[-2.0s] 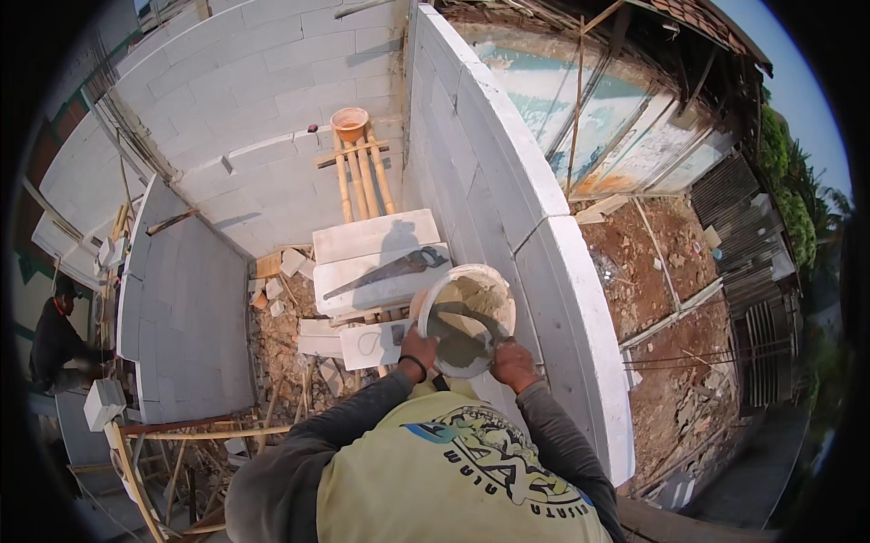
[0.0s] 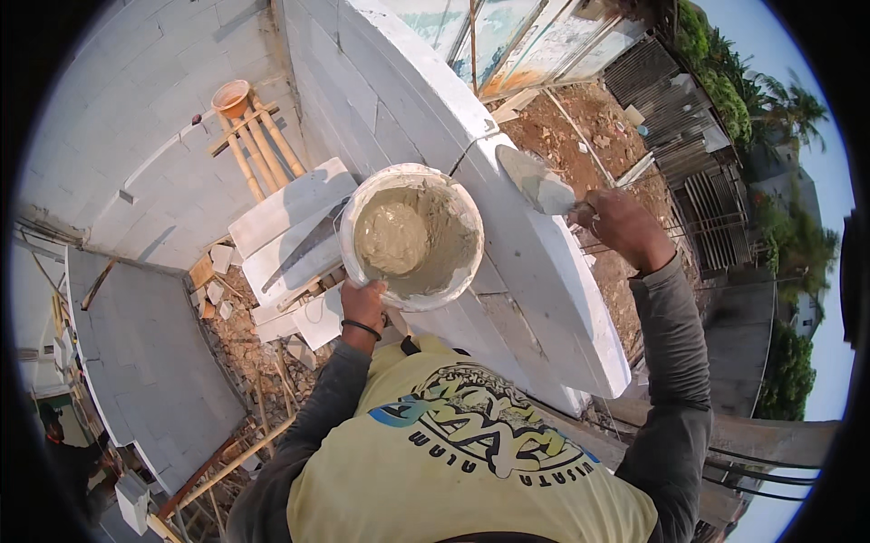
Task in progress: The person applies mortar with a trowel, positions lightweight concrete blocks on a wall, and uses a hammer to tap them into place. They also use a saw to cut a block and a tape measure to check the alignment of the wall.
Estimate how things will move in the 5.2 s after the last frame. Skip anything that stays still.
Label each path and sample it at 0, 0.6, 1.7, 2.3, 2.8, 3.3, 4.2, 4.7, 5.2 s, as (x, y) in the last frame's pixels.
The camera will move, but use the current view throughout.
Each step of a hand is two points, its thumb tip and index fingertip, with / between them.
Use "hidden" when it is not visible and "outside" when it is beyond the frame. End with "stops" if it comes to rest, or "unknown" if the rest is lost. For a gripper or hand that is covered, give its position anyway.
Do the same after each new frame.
mortar bucket: (411, 238) (419, 234) (375, 231) (365, 248) (383, 243) (393, 231) (386, 232) (355, 185) (316, 185)
wooden-handled trowel: (555, 194) (462, 230) (563, 138) (568, 160) (549, 206) (533, 202) (402, 258) (402, 186) (403, 45)
left hand: (380, 281)/(375, 260) (386, 277)/(378, 254) (354, 287)/(341, 264) (345, 303)/(334, 282) (360, 296)/(348, 273) (365, 285)/(355, 263) (358, 283)/(343, 262) (340, 246)/(324, 223) (309, 241)/(294, 225)
right hand: (578, 215)/(586, 213) (503, 256)/(504, 240) (594, 170)/(594, 151) (589, 182)/(593, 186) (577, 214)/(579, 223) (558, 227)/(553, 218) (433, 273)/(434, 264) (442, 212)/(446, 208) (428, 38)/(418, 58)

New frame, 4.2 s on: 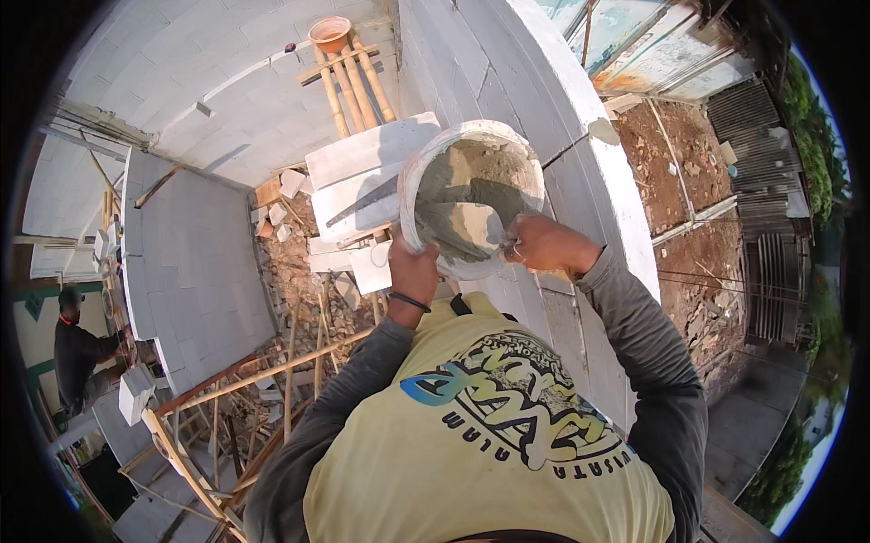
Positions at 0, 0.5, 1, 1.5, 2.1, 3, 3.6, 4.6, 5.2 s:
mortar bucket: (472, 200) (450, 144) (408, 134) (371, 223) (381, 206) (401, 121) (436, 139) (384, 221) (385, 207)
wooden-handled trowel: (483, 231) (506, 165) (541, 31) outside outside (486, 110) (480, 173) outside outside
left hand: (431, 244)/(419, 219) (421, 202)/(409, 175) (388, 189)/(375, 170) (359, 269)/(345, 255) (365, 253)/(355, 241) (381, 170)/(366, 156) (413, 187)/(393, 163) (371, 266)/(352, 251) (370, 253)/(354, 239)
right hand: (510, 255)/(513, 246) (539, 196)/(542, 193) (557, 14)/(543, 31) outside outside (514, 94)/(514, 88) (487, 148)/(499, 165) outside outside

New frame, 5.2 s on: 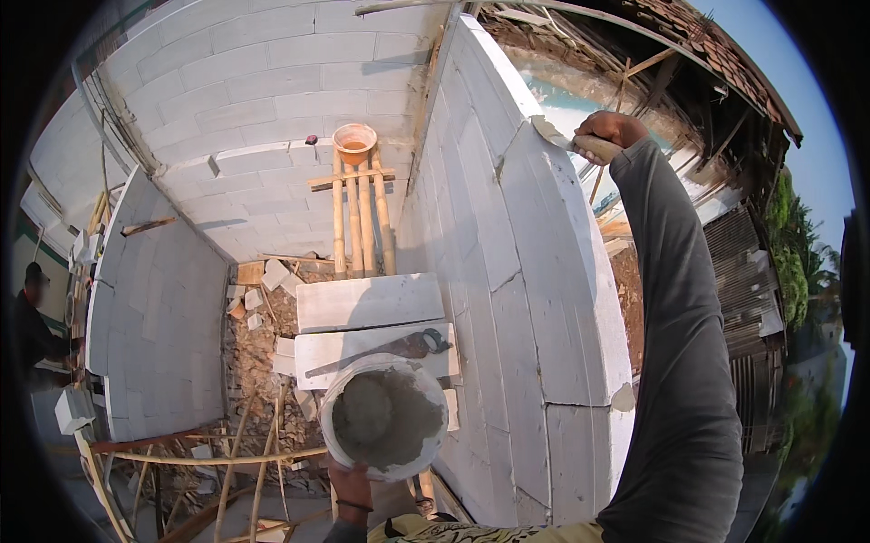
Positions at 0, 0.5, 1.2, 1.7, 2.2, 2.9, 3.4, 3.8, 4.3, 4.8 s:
mortar bucket: (383, 417) (393, 416) (392, 426) (378, 434) (391, 448) (352, 454) (359, 462) (371, 455) (367, 445) (381, 436)
wooden-handled trowel: (565, 141) (575, 146) (397, 427) hidden hidden (406, 471) stops
hand saw: (394, 349) (394, 349) (394, 349) (394, 349) (394, 349) (394, 349) (394, 349) (376, 353) (406, 349) (437, 364)
left hand: (362, 463)/(346, 442) (373, 458)/(351, 437) (373, 474)/(365, 452) (366, 468)/(356, 458) (388, 481)/(373, 464) (350, 484)/(344, 477) (355, 492)/(350, 486) (365, 489)/(359, 480) (358, 471)/(356, 467) (368, 463)/(365, 457)
right hand: (575, 128)/(572, 141) (580, 126)/(585, 145) (426, 468)/(435, 454) outside/(507, 537) outside (473, 528)/(469, 529) (437, 366)/(440, 358) (436, 343)/(432, 328) (444, 378)/(455, 372) (445, 399)/(451, 396)

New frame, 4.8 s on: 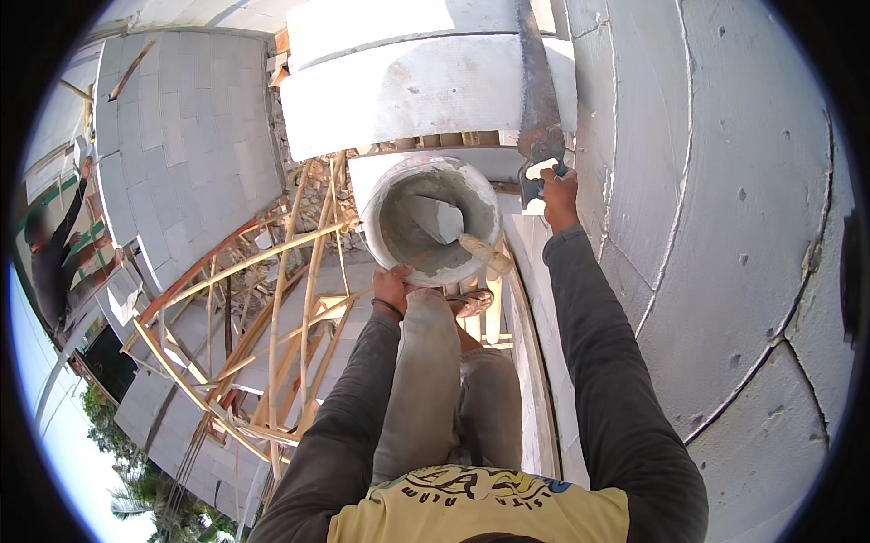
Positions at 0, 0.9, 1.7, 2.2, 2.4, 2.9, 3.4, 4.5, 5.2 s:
mortar bucket: (431, 221) (397, 173) (435, 286) (488, 314) (496, 314) (536, 372) (539, 424) (495, 472) (495, 510)
hand saw: (540, 109) (529, 85) (563, 325) (538, 392) (550, 374) (481, 438) (422, 430) (368, 366) (375, 410)
left hand: (406, 270)/(403, 256) (371, 249)/(365, 225) (393, 327)/(392, 307) (424, 312)/(434, 280) (440, 301)/(451, 269) (513, 308)/(527, 286) (542, 360)/(544, 353) (529, 434)/(529, 425) (514, 487)/(514, 478)
right hand: (544, 171)/(554, 167) (544, 153)/(547, 148) (557, 405)/(559, 407) (557, 398)/(551, 390) (541, 400)/(549, 403) (479, 455)/(471, 452) (432, 455)/(426, 448) (358, 397)/(361, 392) (360, 438)/(366, 439)

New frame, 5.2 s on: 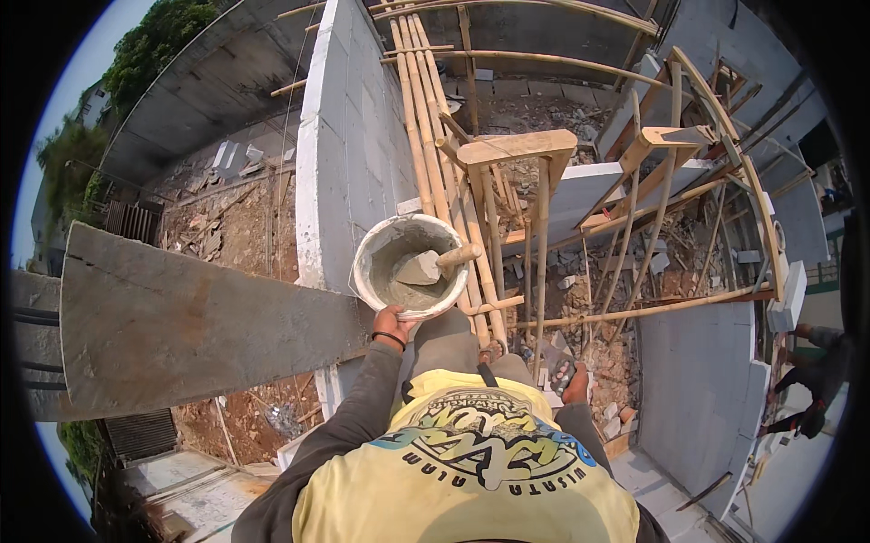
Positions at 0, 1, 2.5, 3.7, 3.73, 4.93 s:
mortar bucket: (411, 267) (437, 214) (448, 203) hidden hidden hidden
hand saw: (557, 364) (566, 138) (526, 145) (526, 145) (526, 145) hidden
left hand: (400, 305)/(403, 299) (426, 261)/(420, 256) (432, 262)/(419, 263) (528, 245)/(519, 256) (540, 248)/(530, 261) (595, 500)/(607, 497)
right hand: (575, 361)/(570, 364) (503, 144)/(511, 142) (535, 371)/(536, 375) (464, 434)/(461, 431) (463, 436)/(460, 434) (466, 539)/(464, 536)

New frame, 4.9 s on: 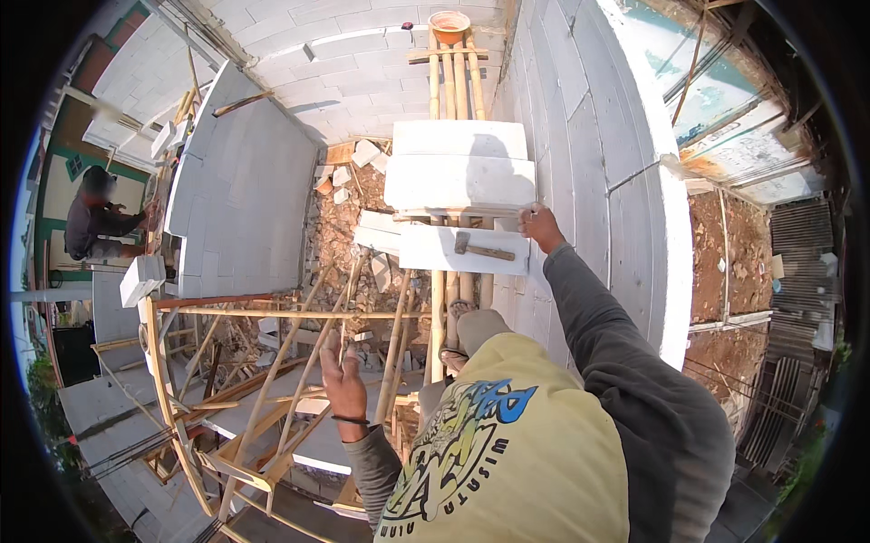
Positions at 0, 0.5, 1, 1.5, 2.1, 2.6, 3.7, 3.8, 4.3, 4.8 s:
wooden-handled hammer: (481, 250) (481, 250) (481, 250) (481, 250) (481, 250) (481, 250) (517, 197) (511, 157) (490, 180) (485, 228)
white lightweight concrete block: (459, 182) (459, 182) (459, 182) (459, 182) (459, 182) (459, 182) (465, 189) (462, 191) (457, 220) (455, 260)
left hand: (349, 354)/(334, 335) (404, 399)/(402, 395) (400, 371)/(401, 369) (374, 376)/(378, 375) (389, 317)/(391, 314) (421, 306)/(418, 307) (398, 218)/(394, 221) (403, 221)/(400, 228) (426, 227)/(430, 225) (429, 263)/(436, 261)
right hand: (519, 212)/(520, 214) (529, 248)/(530, 245) (648, 112)/(656, 100) (643, 105)/(653, 103) (608, 57)/(615, 57) (487, 260)/(494, 257) (511, 206)/(516, 207) (509, 169)/(515, 168) (492, 190)/(501, 189) (490, 238)/(497, 233)

